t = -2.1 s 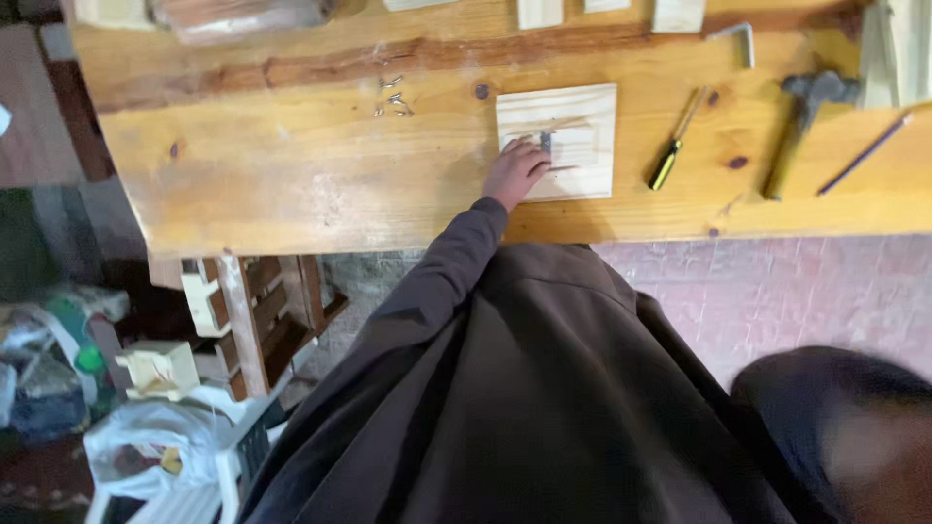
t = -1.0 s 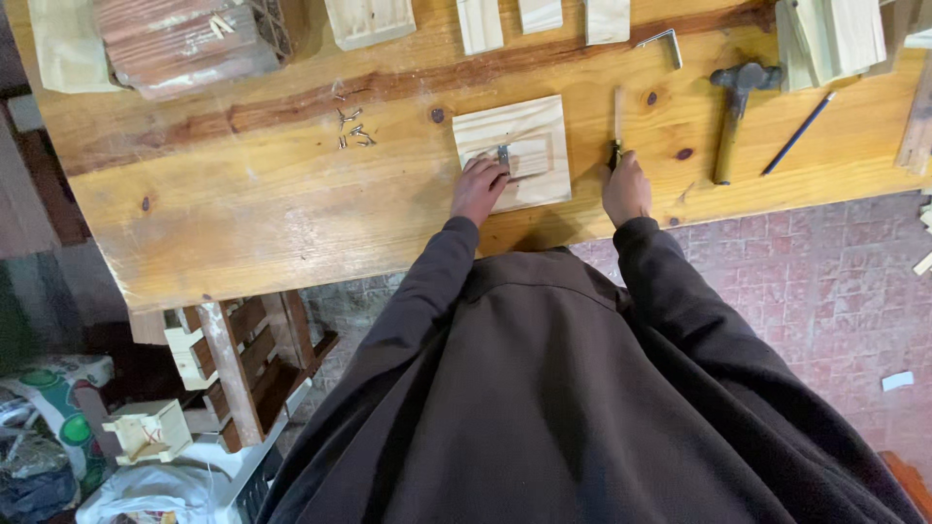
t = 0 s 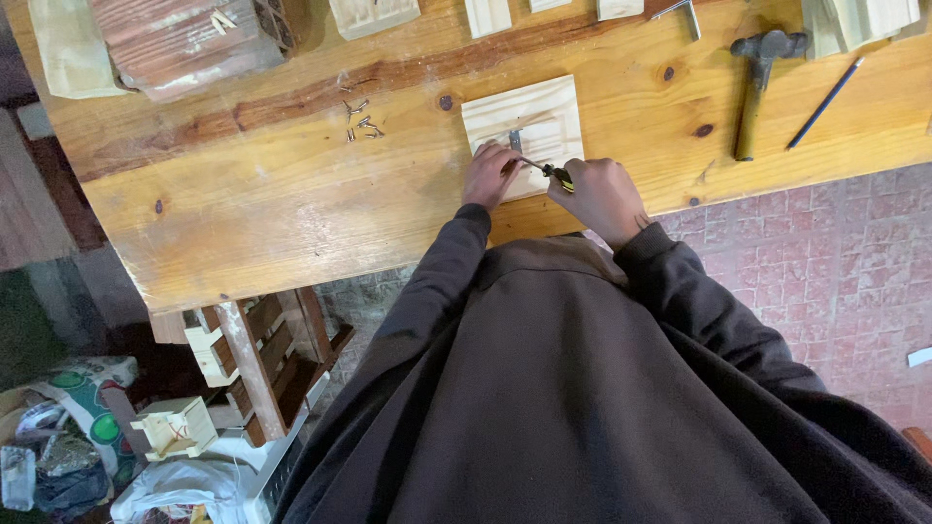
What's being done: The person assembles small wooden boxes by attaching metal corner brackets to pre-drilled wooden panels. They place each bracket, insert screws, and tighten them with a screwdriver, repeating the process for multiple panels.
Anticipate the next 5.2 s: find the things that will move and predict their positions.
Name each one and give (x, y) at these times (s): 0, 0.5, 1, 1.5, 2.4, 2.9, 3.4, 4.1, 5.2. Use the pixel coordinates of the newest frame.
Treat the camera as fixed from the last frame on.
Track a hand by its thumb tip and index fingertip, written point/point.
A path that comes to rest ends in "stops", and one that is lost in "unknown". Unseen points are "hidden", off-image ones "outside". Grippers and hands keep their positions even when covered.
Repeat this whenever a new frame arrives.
black and yellow screwdriver: (549, 170) (530, 155) (527, 156) (530, 159) (526, 151) (522, 156) (529, 157) (530, 157) hidden
right hand: (552, 180)/(574, 184) (545, 164)/(537, 165) (531, 138)/(552, 132) (527, 148)/(558, 158) (553, 161)/(522, 156) (528, 160)/(529, 146) (521, 131)/(549, 134) (533, 141)/(548, 139) (534, 160)/(543, 161)

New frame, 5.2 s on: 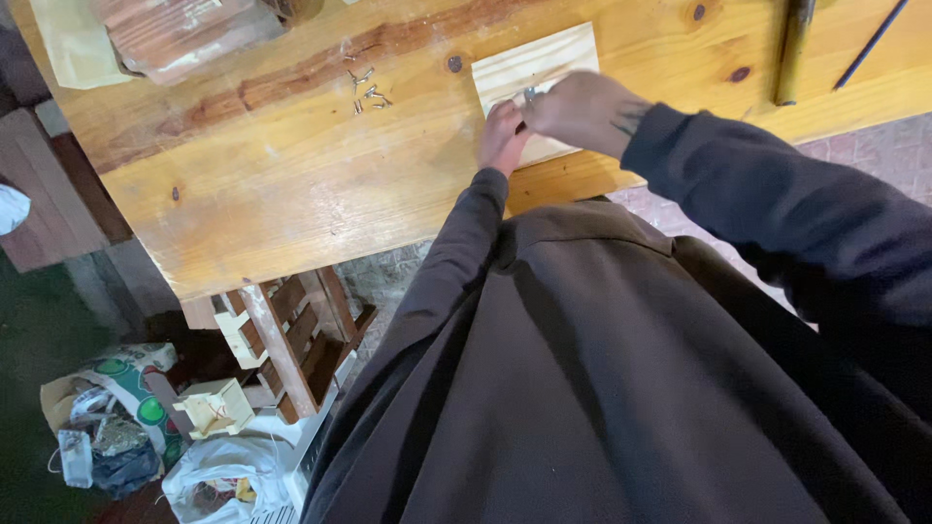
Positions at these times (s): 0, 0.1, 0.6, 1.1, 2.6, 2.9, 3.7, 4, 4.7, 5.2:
black and yellow screwdriver: hidden hidden hidden hidden hidden hidden (578, 101) (670, 88) (660, 66) (660, 66)
short wooden slat with metal bracket: (532, 98) (531, 98) (527, 99) (523, 100) hidden hidden (544, 94) (545, 97) (549, 93) outside
left hand: (535, 125)/(529, 122) (529, 126)/(520, 129) (533, 119)/(534, 108) (527, 125)/(516, 130) (529, 125)/(520, 131) (525, 125)/(514, 128) (542, 117)/(525, 127) (540, 118)/(535, 122) (514, 138)/(507, 87) (530, 124)/(510, 97)
right hand: (548, 115)/(558, 115) (535, 118)/(552, 121) (543, 123)/(525, 123) (552, 116)/(548, 124) (534, 109)/(539, 115) (549, 107)/(557, 122) (588, 90)/(612, 102) (670, 103)/(676, 106) (558, 130)/(552, 73) outside

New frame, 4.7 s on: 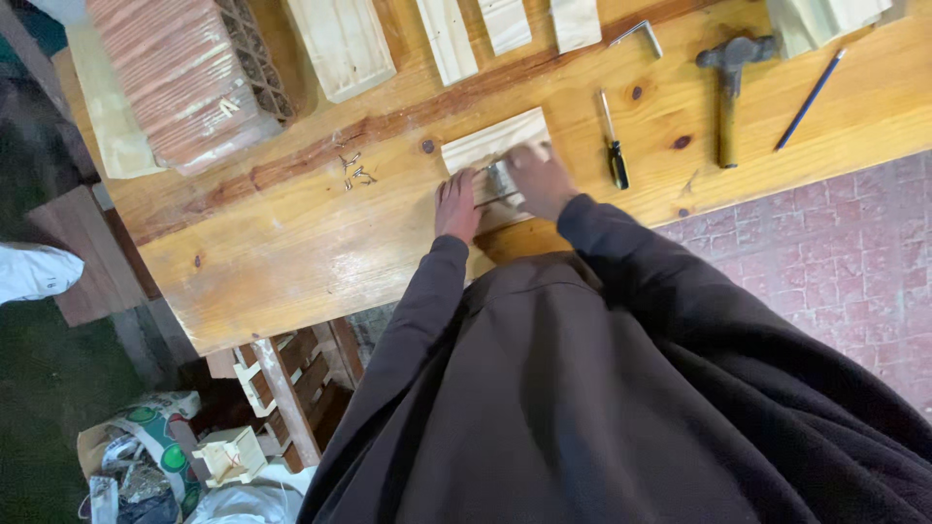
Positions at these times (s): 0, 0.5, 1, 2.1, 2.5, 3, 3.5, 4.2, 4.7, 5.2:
short wooden slat with metal bracket: (510, 173) (636, 5) outside outside stops
long pale wooden slat: (446, 32) (446, 32) (446, 32) (432, 22) (487, 118) (500, 161) (497, 160) (499, 163) (494, 163) (490, 161)
metal corner bracket: (645, 28) (645, 28) (645, 28) (645, 28) (645, 28) (645, 28) (642, 35) (621, 81) (492, 163) (483, 158)
left hand: (483, 211)/(473, 170) (494, 200)/(473, 180) (501, 216)/(489, 197) (500, 249)/(480, 225) (456, 200)/(457, 187) (481, 179)/(477, 161) (483, 197)/(474, 158) (481, 196)/(461, 156) (481, 203)/(482, 174) (477, 208)/(481, 178)
right hand: (521, 204)/(510, 157) (629, 44)/(665, 23) outside (428, 76)/(444, 25) (478, 168)/(495, 139) (571, 123)/(589, 110) (650, 58)/(656, 57) (628, 96)/(624, 100) (499, 176)/(503, 169) (490, 173)/(487, 149)

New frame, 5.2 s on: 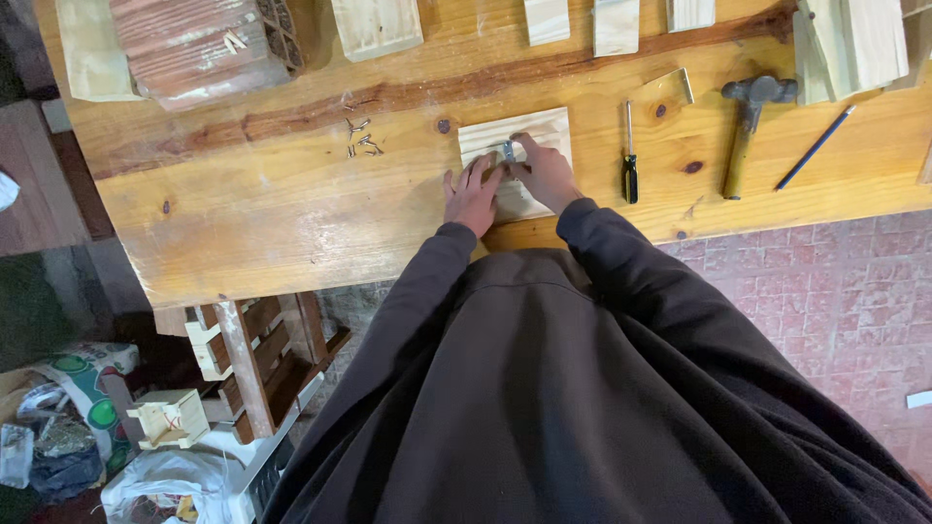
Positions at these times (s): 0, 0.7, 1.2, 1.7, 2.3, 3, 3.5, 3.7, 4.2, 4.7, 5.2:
small silver screw: hidden hidden hidden hidden hidden hidden (378, 154) (377, 154) (385, 166) (510, 153) (504, 152)
left hand: (490, 202)/(499, 172) (492, 203)/(499, 178) (489, 198)/(501, 175) (503, 200)/(505, 171) (500, 203)/(505, 171) (502, 203)/(504, 172) (445, 206)/(439, 177) (441, 209)/(436, 179) (473, 202)/(472, 175) (489, 203)/(499, 170) (492, 202)/(501, 176)
right hand: (513, 169)/(514, 143) (514, 179)/(511, 148) (519, 178)/(510, 146) (520, 179)/(510, 145) (524, 177)/(510, 145) (472, 173)/(479, 170) (394, 159)/(389, 162) (390, 163)/(383, 164) (390, 173)/(391, 176) (513, 157)/(510, 151) (507, 157)/(508, 156)

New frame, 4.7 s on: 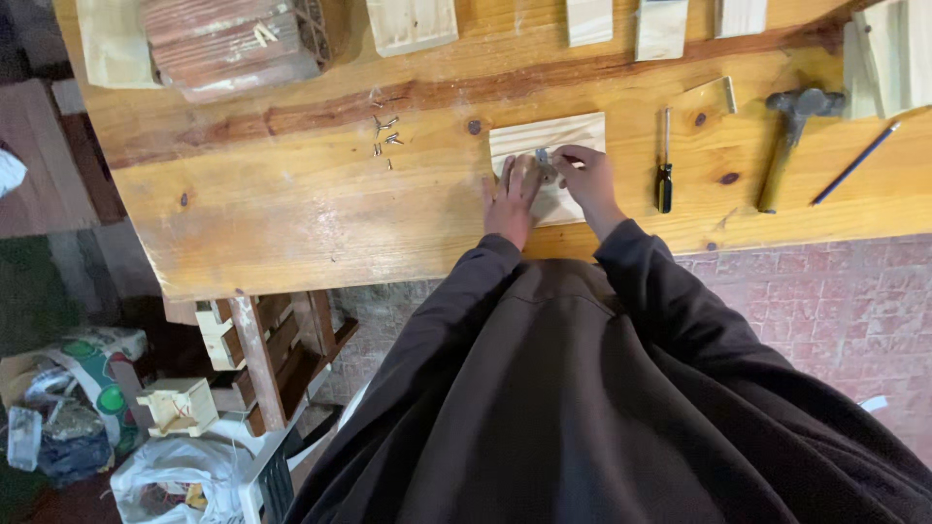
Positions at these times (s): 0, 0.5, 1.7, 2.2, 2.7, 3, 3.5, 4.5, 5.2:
black and yellow screwdriver: (666, 164) (666, 164) (664, 177) (596, 164) (566, 161) (568, 162) (556, 162) hidden hidden
left hand: (526, 207)/(539, 174) (530, 206)/(541, 179) (546, 168)/(546, 160) stops
right hand: (555, 161)/(552, 155) (547, 160)/(547, 159) (666, 198)/(685, 190) (590, 170)/(601, 154) (557, 166)/(567, 153) (557, 174)/(555, 166) (552, 142)/(587, 150) (556, 173)/(553, 165) (571, 160)/(561, 169)

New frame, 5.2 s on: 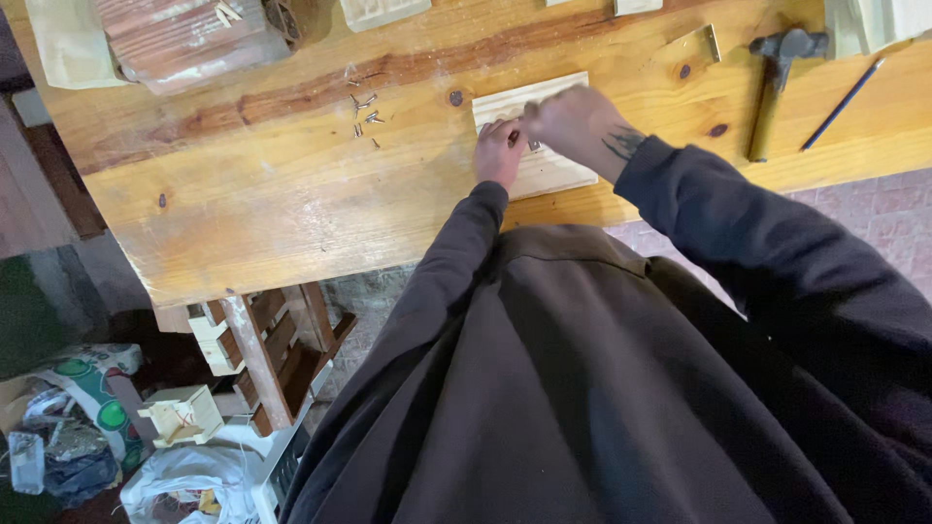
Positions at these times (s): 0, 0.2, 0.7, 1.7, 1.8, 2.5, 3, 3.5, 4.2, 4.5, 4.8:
black and yellow screwdriver: hidden hidden hidden (527, 124) (531, 124) (540, 125) (593, 123) (642, 121) (667, 107) stops
small silver screw: (376, 143) (376, 143) (376, 143) (376, 143) (376, 143) (376, 143) (376, 143) (376, 143) (375, 145) (374, 139) (502, 163)
left hand: (523, 131)/(526, 132) (523, 132)/(522, 138) (523, 134)/(525, 132) (529, 128)/(527, 131) (527, 128)/(527, 129) (531, 130)/(531, 131) (521, 141)/(518, 140) (532, 128)/(528, 134) (385, 151)/(371, 153) (379, 141)/(376, 145) (496, 165)/(495, 167)
right hand: (550, 120)/(541, 130) (541, 114)/(543, 92) (551, 124)/(557, 137) (544, 105)/(550, 105) (544, 106)/(555, 106) (557, 120)/(571, 119) (535, 134)/(540, 147) (641, 125)/(640, 141) (652, 127)/(674, 124) (617, 139)/(631, 132) (535, 185)/(534, 173)

